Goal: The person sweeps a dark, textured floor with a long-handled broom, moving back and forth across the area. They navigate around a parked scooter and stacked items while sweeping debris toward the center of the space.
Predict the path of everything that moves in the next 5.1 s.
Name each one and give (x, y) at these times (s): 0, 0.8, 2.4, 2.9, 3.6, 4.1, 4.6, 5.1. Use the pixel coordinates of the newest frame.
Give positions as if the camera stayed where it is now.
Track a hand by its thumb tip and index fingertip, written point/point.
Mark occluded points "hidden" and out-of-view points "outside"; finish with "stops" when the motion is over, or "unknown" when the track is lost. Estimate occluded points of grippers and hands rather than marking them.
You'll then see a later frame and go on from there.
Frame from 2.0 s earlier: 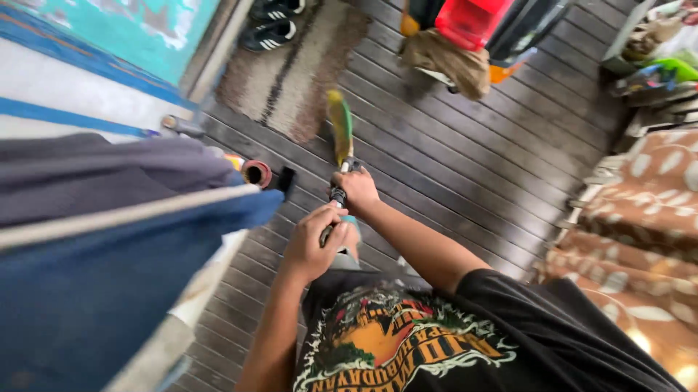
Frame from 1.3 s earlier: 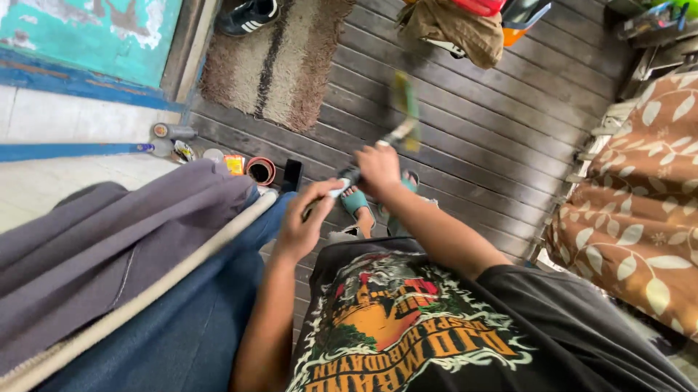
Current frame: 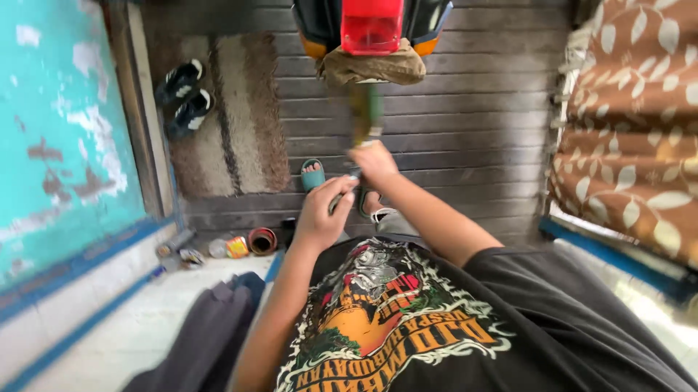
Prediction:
long-handled broom with green and yellow head: (364, 145) (327, 150) (492, 137) (514, 178) (519, 175) (352, 197) (302, 207) (278, 209)
left hand: (353, 194)/(354, 196) (243, 221)/(257, 192) (447, 159)/(454, 134) (468, 80)/(467, 83) (440, 85)/(437, 89) (348, 103)/(349, 104) (299, 137)/(305, 140) (256, 93)/(263, 95)
right hand: (357, 158)/(351, 161) (301, 182)/(297, 177) (433, 168)/(424, 154) (453, 227)/(444, 219) (430, 198)/(440, 202) (258, 212)/(274, 214) (176, 194)/(198, 200) (173, 180)/(193, 187)

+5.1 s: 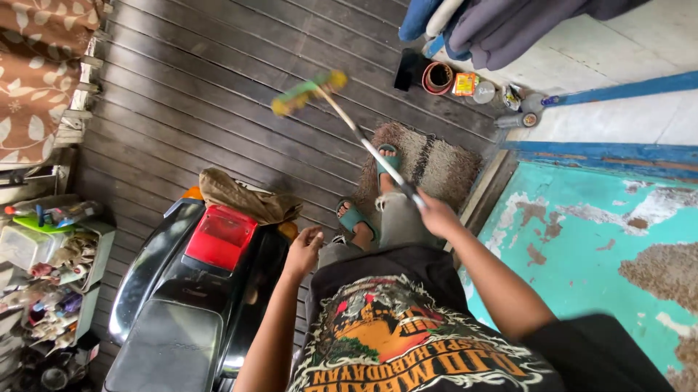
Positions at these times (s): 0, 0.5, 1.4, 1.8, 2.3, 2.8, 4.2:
long-handled broom with green and yellow head: (359, 134) (375, 86) outside outside outside outside outside
left hand: (322, 236)/(321, 230) (346, 158)/(342, 156) (182, 5)/(189, 12) outside outside outside outside
right hand: (423, 207)/(418, 191) (454, 170)/(446, 155) (349, 45)/(356, 36) (383, 91)/(388, 91) outside outside outside

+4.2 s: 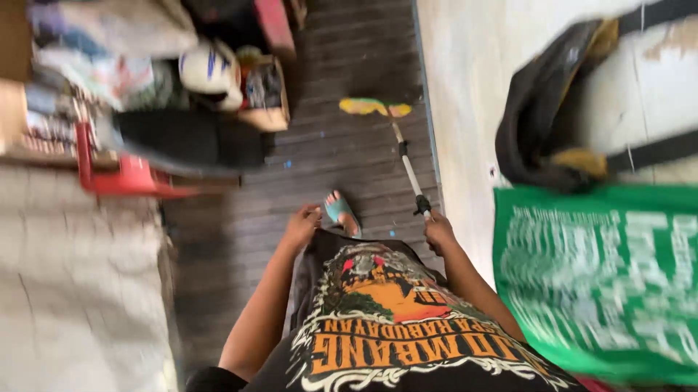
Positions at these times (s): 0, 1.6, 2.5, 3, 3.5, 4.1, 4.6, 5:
long-handled broom with green and yellow head: (404, 154) outside (347, 19) (318, 90) (320, 118) (297, 148) (189, 194) (138, 249)
left hand: (318, 209)/(319, 207) (334, 19)/(328, 31) (338, 157)/(334, 163) (355, 167)/(352, 173) (350, 179)/(346, 187) (339, 227)/(336, 231) (292, 243)/(296, 248) (242, 253)/(250, 258)
right hand: (424, 218)/(428, 214) outside (415, 10)/(400, 6) (395, 43)/(373, 59) (374, 60)/(359, 77) (357, 83)/(337, 99) (215, 113)/(207, 132) (132, 170)/(130, 192)

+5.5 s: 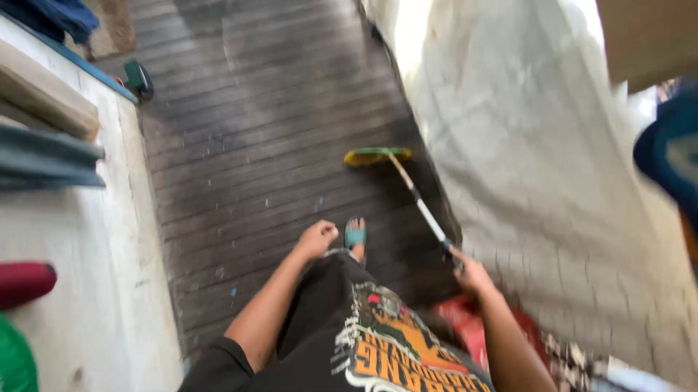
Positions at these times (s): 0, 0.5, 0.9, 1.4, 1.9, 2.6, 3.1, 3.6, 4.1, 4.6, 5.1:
long-handled broom with green and yellow head: (419, 200) (403, 115) (385, 45) outside outside outside outside outside outside outside outside
left hand: (337, 234)/(335, 230) (351, 132)/(347, 132) (328, 95)/(323, 101) (312, 1)/(308, 12) outside outside outside outside outside outside outside
right hand: (454, 273)/(448, 249) (439, 173)/(432, 153) (418, 92)/(412, 81) outside outside outside outside outside outside outside outside

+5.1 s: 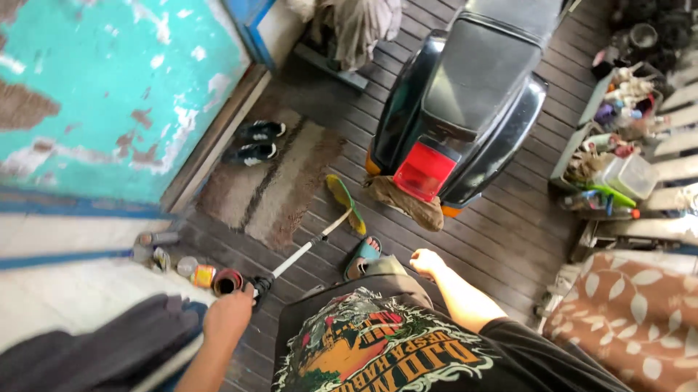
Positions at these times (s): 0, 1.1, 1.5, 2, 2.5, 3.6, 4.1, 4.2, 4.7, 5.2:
long-handled broom with green and yellow head: (311, 243) (423, 290) (484, 350) outside outside outside outside outside outside outside
left hand: (250, 298)/(241, 294) (377, 235)/(381, 228) (463, 283)/(468, 273) (523, 372)/(526, 365) outside outside outside outside outside outside
right hand: (414, 262)/(414, 261) outside outside outside outside outside outside outside outside outside

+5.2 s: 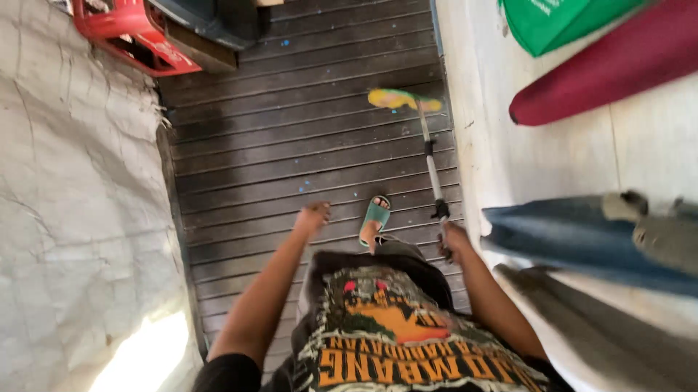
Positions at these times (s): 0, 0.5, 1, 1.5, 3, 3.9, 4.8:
long-handled broom with green and yellow head: (430, 154) (427, 42) outside outside (196, 30) (225, 213) (199, 264)
left hand: (331, 207)/(332, 208) (305, 114)/(308, 119) (273, 3)/(276, 13) outside (332, 89)/(336, 96) (343, 109)/(347, 112) (320, 280)/(324, 281)
right hand: (445, 222)/(440, 227) (464, 94)/(468, 95) outside outside outside (207, 158)/(205, 177) (180, 190)/(179, 209)

